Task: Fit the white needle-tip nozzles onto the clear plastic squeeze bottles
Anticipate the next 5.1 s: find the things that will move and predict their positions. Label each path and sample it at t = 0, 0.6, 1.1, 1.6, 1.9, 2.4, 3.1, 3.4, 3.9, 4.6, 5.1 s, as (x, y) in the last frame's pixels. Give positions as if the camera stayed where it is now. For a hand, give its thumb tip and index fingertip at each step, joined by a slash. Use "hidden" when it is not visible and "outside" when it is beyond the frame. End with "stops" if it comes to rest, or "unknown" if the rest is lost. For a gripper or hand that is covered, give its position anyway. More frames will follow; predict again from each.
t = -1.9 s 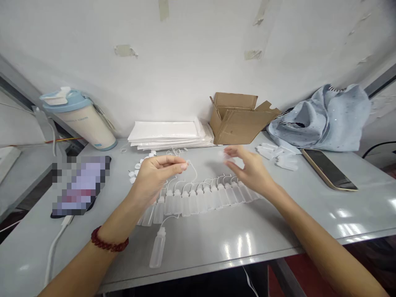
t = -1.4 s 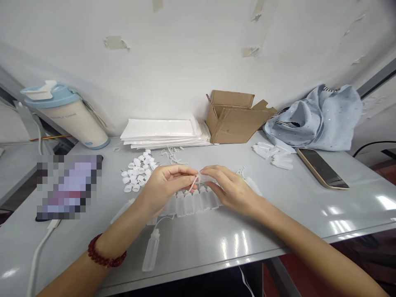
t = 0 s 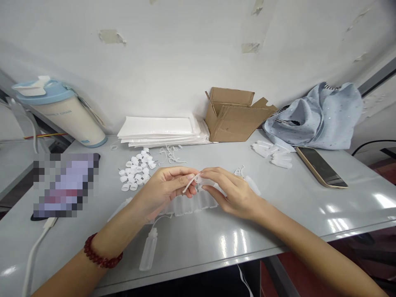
clear plastic squeeze bottle: (202, 181) (201, 180) (204, 180) (204, 184) (196, 195) (160, 263) (160, 255) (159, 254) (158, 251) stops
white nozzle piece with thin strap: (194, 180) (198, 179) (202, 170) (202, 167) (197, 171) (169, 225) (168, 220) (169, 220) (162, 231) stops
left hand: (197, 175)/(202, 174) (199, 175)/(202, 176) (198, 183)/(202, 177) (206, 193)/(209, 174) (198, 203)/(204, 185) (157, 274)/(172, 247) (159, 260)/(170, 242) (158, 259)/(169, 240) (165, 193)/(171, 182) (160, 171)/(172, 169) (163, 171)/(174, 168)
right hand: (208, 186)/(198, 178) (208, 185)/(198, 176) (206, 181)/(198, 172) (207, 181)/(195, 171) (209, 171)/(200, 169) (235, 140)/(231, 147) (233, 145)/(231, 150) (234, 144)/(232, 149) (247, 138)/(245, 141) (269, 143)/(263, 142) (267, 147)/(263, 147)

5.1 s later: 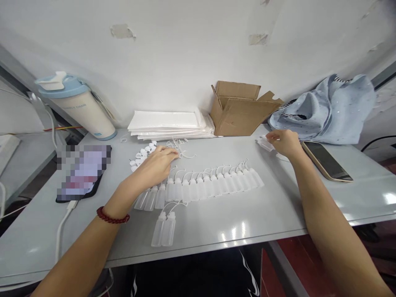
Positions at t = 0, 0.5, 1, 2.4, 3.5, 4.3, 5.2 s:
clear plastic squeeze bottle: (265, 144) (264, 145) (264, 146) (205, 167) (205, 168) (207, 177) (180, 234)
white nozzle piece with thin strap: (182, 154) (182, 159) (186, 162) (201, 163) (204, 161) (207, 163) (187, 208)
left hand: (170, 162)/(180, 160) (170, 162)/(182, 162) (177, 163)/(185, 164) (197, 167)/(203, 168) (203, 173)/(204, 165) (207, 182)/(213, 170) (176, 242)/(187, 227)
right hand: (272, 141)/(267, 141) (268, 142)/(265, 142) (266, 142)/(264, 143) (206, 172)/(199, 161) (203, 173)/(194, 164) (212, 162)/(203, 167) (227, 149)/(226, 158)

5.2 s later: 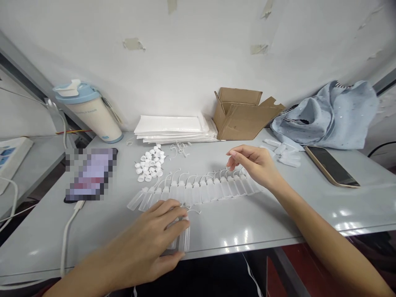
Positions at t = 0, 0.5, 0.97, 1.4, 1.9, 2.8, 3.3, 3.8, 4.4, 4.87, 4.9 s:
clear plastic squeeze bottle: hidden hidden hidden (269, 148) (243, 149) (211, 168) (215, 163) (214, 162) (209, 173) (212, 176) (212, 176)
white nozzle piece with thin strap: (191, 210) (189, 208) (184, 216) stops
white nozzle piece with thin strap: hidden hidden hidden (184, 159) (189, 159) (204, 163) (209, 156) (212, 156) (212, 164) stops
left hand: (180, 244)/(191, 229) (183, 245)/(191, 221) (186, 155)/(187, 155) (184, 161)/(183, 166) (187, 161)/(188, 164) (202, 167)/(205, 168) (202, 172)/(210, 158) (203, 171)/(211, 159) (216, 182)/(214, 159) (217, 185)/(217, 162) (219, 186)/(216, 161)
right hand: (230, 152)/(229, 160) (243, 140)/(239, 146) (265, 137)/(260, 138) (266, 141)/(266, 139) (234, 150)/(231, 145) (210, 173)/(203, 164) (214, 167)/(212, 158) (212, 165)/(216, 159) (208, 174)/(211, 169) stops

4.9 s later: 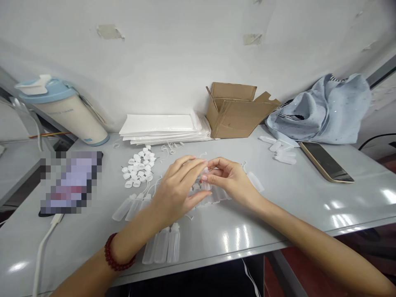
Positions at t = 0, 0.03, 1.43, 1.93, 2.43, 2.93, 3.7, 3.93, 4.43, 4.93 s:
clear plastic squeeze bottle: (205, 181) (205, 181) (197, 250) (187, 241) stops
clear plastic squeeze bottle: hidden hidden hidden hidden hidden hidden (269, 141) (263, 142) (205, 175) (210, 175)
white nozzle piece with thin strap: (205, 167) (205, 168) (198, 221) (189, 217) (188, 216) (186, 224) stops
white nozzle piece with thin strap: hidden hidden hidden hidden hidden hidden (173, 157) (178, 159) (193, 162) (201, 166)
left hand: (211, 190)/(209, 165) (212, 191)/(209, 164) (196, 264)/(204, 241) (187, 250)/(193, 229) (191, 254)/(197, 224) (172, 154)/(175, 152) (171, 160)/(174, 160) (174, 163)/(178, 165) (189, 169)/(194, 167) (195, 173)/(205, 170)
right hand: (202, 178)/(205, 170) (202, 177)/(205, 170) (224, 153)/(223, 165) (230, 146)/(229, 159) (243, 134)/(240, 148) (263, 130)/(260, 135) (270, 143)/(266, 138) (261, 146)/(256, 142) (208, 183)/(203, 172) (208, 182)/(204, 171)

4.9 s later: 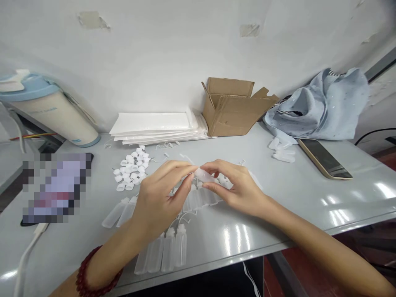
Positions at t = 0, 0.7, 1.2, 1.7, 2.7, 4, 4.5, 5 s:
clear plastic squeeze bottle: (206, 176) (206, 172) (205, 171) (208, 172) (204, 236) (192, 245) stops
clear plastic squeeze bottle: hidden hidden hidden hidden hidden hidden (280, 151) (281, 160)
white nozzle piece with thin strap: (196, 167) (196, 163) (198, 162) (201, 161) (207, 205) (191, 226) stops
white nozzle piece with thin strap: hidden hidden hidden hidden hidden hidden (175, 154) (193, 172)
left hand: (190, 175)/(201, 172) (191, 177)/(203, 175) (190, 182)/(206, 177) (194, 180)/(206, 175) (203, 244)/(220, 220) (166, 160)/(166, 162) (171, 158)/(168, 166) (190, 174)/(191, 181)
right hand: (204, 184)/(200, 172) (208, 179)/(199, 162) (210, 176)/(202, 165) (210, 173)/(204, 164) (239, 139)/(236, 142) (261, 138)/(262, 141) (281, 159)/(276, 150) (273, 151)/(278, 157)

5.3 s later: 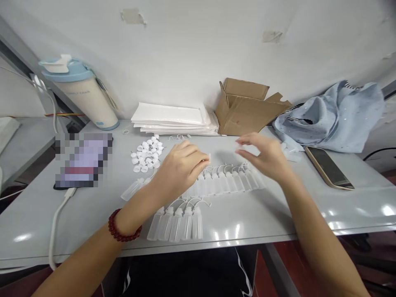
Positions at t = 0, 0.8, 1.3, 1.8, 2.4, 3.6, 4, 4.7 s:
clear plastic squeeze bottle: (246, 149) (220, 166) (215, 166) (217, 165) (224, 164) (218, 169) (217, 172) (219, 192)
white nozzle piece with thin strap: (209, 158) (215, 163) (212, 163) (215, 161) (221, 154) (215, 158) (216, 161) (221, 170)
left hand: (208, 161)/(209, 165) (213, 163)/(216, 166) (215, 163)/(215, 164) (218, 165)/(218, 165) (209, 161)/(201, 142) (218, 176)/(214, 166) (221, 184)/(213, 167) (218, 206)/(223, 185)
right hand: (238, 150)/(236, 144) (219, 169)/(213, 161) (217, 167)/(210, 162) (218, 167)/(215, 162) (224, 157)/(221, 157) (220, 166)/(213, 159) (214, 171)/(215, 162) (235, 149)/(230, 166)

